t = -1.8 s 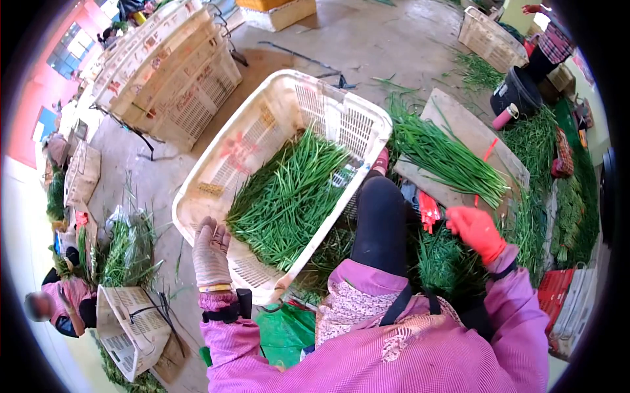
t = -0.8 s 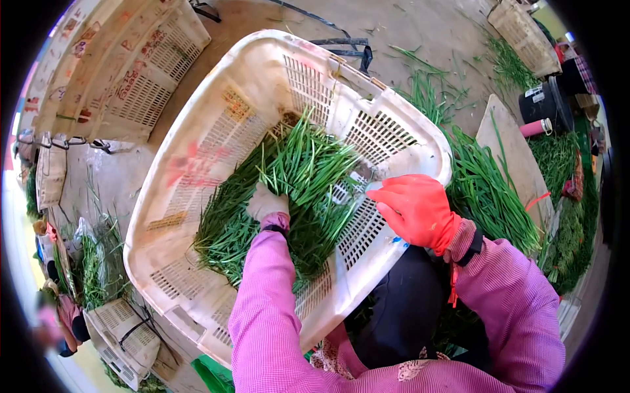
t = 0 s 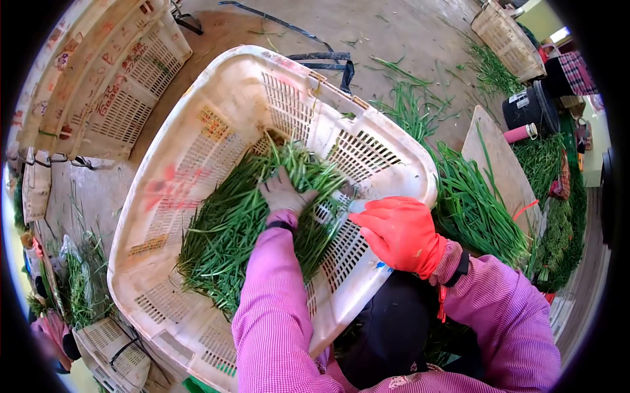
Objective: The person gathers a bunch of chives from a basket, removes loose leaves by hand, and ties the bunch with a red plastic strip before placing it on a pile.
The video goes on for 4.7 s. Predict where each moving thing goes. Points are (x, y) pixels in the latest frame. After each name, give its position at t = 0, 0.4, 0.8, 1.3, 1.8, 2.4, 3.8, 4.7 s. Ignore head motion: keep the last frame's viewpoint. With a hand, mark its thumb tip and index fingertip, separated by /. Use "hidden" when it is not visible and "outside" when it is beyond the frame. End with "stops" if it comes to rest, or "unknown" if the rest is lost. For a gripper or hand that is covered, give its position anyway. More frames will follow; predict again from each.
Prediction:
bunch of green chives: (290, 195) (293, 195) (293, 193) (293, 195) (252, 189) (51, 247) (503, 389) hidden
left hand: (314, 192)/(279, 165) (308, 202)/(283, 167) (305, 198)/(273, 164) (288, 193)/(279, 172) (258, 181)/(241, 164) (51, 209)/(39, 192) unknown
right hand: (367, 228)/(361, 215) (368, 228)/(363, 214) (368, 228)/(362, 215) (369, 226)/(363, 215) (370, 229)/(367, 218) (371, 228)/(371, 223) (533, 325)/(518, 349) unknown

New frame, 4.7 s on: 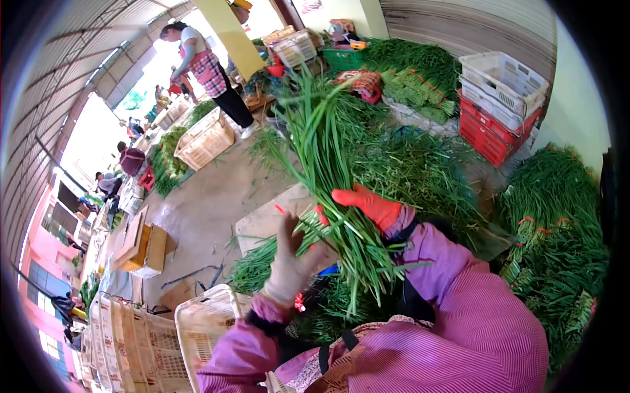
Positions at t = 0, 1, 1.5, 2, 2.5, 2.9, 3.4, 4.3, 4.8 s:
bunch of green chives: (333, 192) (321, 159) (317, 168) (327, 250) (353, 265) (333, 275) (316, 288) (312, 298) (307, 310)
left hand: (318, 245)/(297, 215) (319, 170)/(332, 167) (333, 197)/(322, 175) (334, 258)/(357, 255) (354, 289)/(363, 288) (334, 312)/(344, 298) (317, 333)/(321, 313) (301, 339)/(294, 319) (283, 344)/(269, 318)
right hand: (336, 191)/(322, 201) (316, 179)/(316, 152) (322, 172)/(324, 159) (333, 253)/(326, 236) (367, 333)/(340, 325) (370, 249)/(373, 207) (405, 161)/(402, 170) (364, 242)/(365, 248) (392, 207)/(391, 218)

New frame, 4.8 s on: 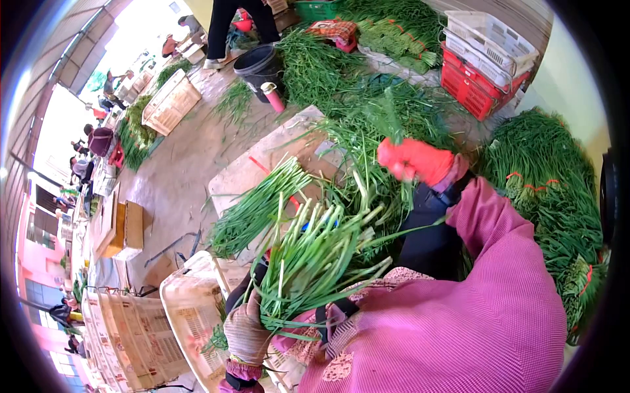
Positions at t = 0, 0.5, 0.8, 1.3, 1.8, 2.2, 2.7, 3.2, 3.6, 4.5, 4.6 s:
bunch of green chives: (295, 270) (298, 279) (286, 275) (288, 274) (276, 276) (284, 267) (268, 269) (286, 266) (284, 263) (280, 274) (278, 274)
left hand: (275, 313)/(254, 285) (257, 308)/(250, 284) (253, 309)/(235, 284) (264, 305)/(247, 278) (251, 308)/(234, 284) (255, 299)/(238, 275) (256, 309)/(235, 283) (276, 308)/(268, 287) (280, 306)/(281, 287) (271, 322)/(274, 301) (272, 324)/(273, 302)
right hand: (384, 146)/(383, 160) (339, 237)/(330, 233) (363, 179)/(362, 187) (343, 239)/(335, 242) (414, 124)/(416, 109) (332, 229)/(324, 231) (410, 104)/(400, 110) (342, 181)/(336, 186) (341, 211)/(352, 213) (377, 169)/(374, 168) (377, 168)/(375, 168)

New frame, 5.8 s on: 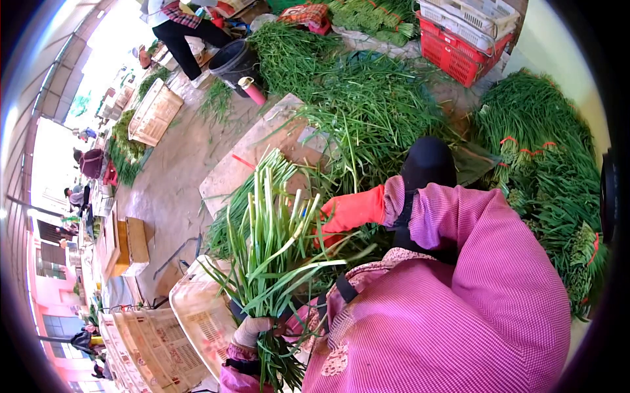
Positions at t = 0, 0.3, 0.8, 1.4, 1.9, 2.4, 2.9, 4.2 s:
bunch of green chives: (266, 273) (271, 280) (266, 277) (261, 278) (262, 276) (262, 280) (264, 279) (279, 280)
left hand: (270, 321)/(282, 311) (273, 331)/(284, 322) (272, 325)/(280, 311) (263, 325)/(276, 325) (265, 325)/(277, 325) (264, 325)/(279, 326) (266, 326)/(279, 322) (277, 335)/(291, 323)
right hand: (314, 225)/(318, 235) (340, 141)/(330, 158) (317, 239)/(328, 248) (315, 211)/(319, 219) (307, 219)/(324, 240) (325, 167)/(318, 189) (317, 153)/(311, 174) (312, 224)/(305, 228)

